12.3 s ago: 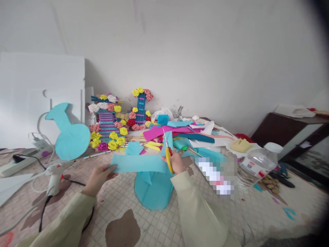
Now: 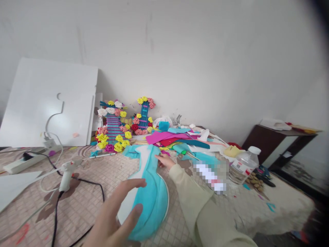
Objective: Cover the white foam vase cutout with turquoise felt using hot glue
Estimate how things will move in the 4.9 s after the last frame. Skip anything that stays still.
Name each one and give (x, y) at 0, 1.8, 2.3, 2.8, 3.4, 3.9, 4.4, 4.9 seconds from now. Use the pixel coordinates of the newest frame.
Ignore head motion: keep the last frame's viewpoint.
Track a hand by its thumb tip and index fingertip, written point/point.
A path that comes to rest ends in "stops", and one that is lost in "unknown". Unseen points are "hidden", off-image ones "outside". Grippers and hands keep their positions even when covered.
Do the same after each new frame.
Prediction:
vase-shaped turquoise felt sheet: (149, 199) (149, 197) (143, 200) (144, 200) (145, 200) (146, 199) (141, 197) (145, 195)
right hand: (155, 156)/(156, 159) (153, 155)/(154, 155) (151, 153)/(152, 154) (151, 154)/(152, 154) (152, 152)/(154, 154) (155, 147)/(156, 149) (152, 149)/(153, 151) (152, 153)/(154, 153)

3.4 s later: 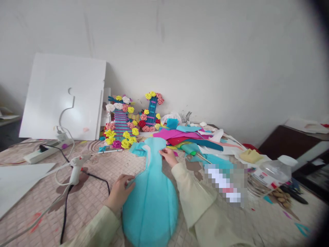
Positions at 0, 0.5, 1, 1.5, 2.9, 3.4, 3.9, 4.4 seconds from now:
left hand: (135, 182)/(135, 178) (137, 183)/(136, 174) (130, 182)/(129, 184) (130, 183)/(131, 186) (140, 172)/(141, 173) (141, 174)/(141, 174) stops
right hand: (159, 151)/(161, 153) (162, 147)/(163, 149) (159, 149)/(161, 151) (159, 152)/(161, 152) (159, 179)/(160, 167) stops

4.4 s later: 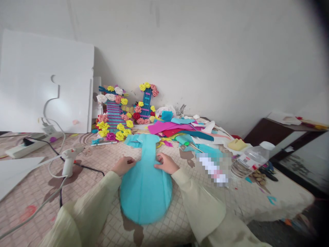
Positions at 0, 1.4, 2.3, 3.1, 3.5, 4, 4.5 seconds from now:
left hand: (136, 164)/(136, 165) (131, 171)/(134, 166) (129, 173)/(129, 171) (127, 171)/(124, 176) (127, 172)/(126, 172) (126, 174)/(133, 168) (127, 174)/(132, 168)
right hand: (155, 167)/(156, 158) (138, 180)/(137, 163) unknown

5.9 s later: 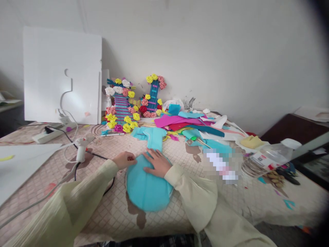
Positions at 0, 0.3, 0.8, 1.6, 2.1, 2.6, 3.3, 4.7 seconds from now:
vase-shaped turquoise felt sheet: (150, 180) (149, 180) (149, 180) (149, 179) (149, 177) (148, 177) (186, 155) (184, 157)
foam vase cutout with one turquoise side: hidden hidden hidden hidden hidden hidden (150, 178) (144, 182)

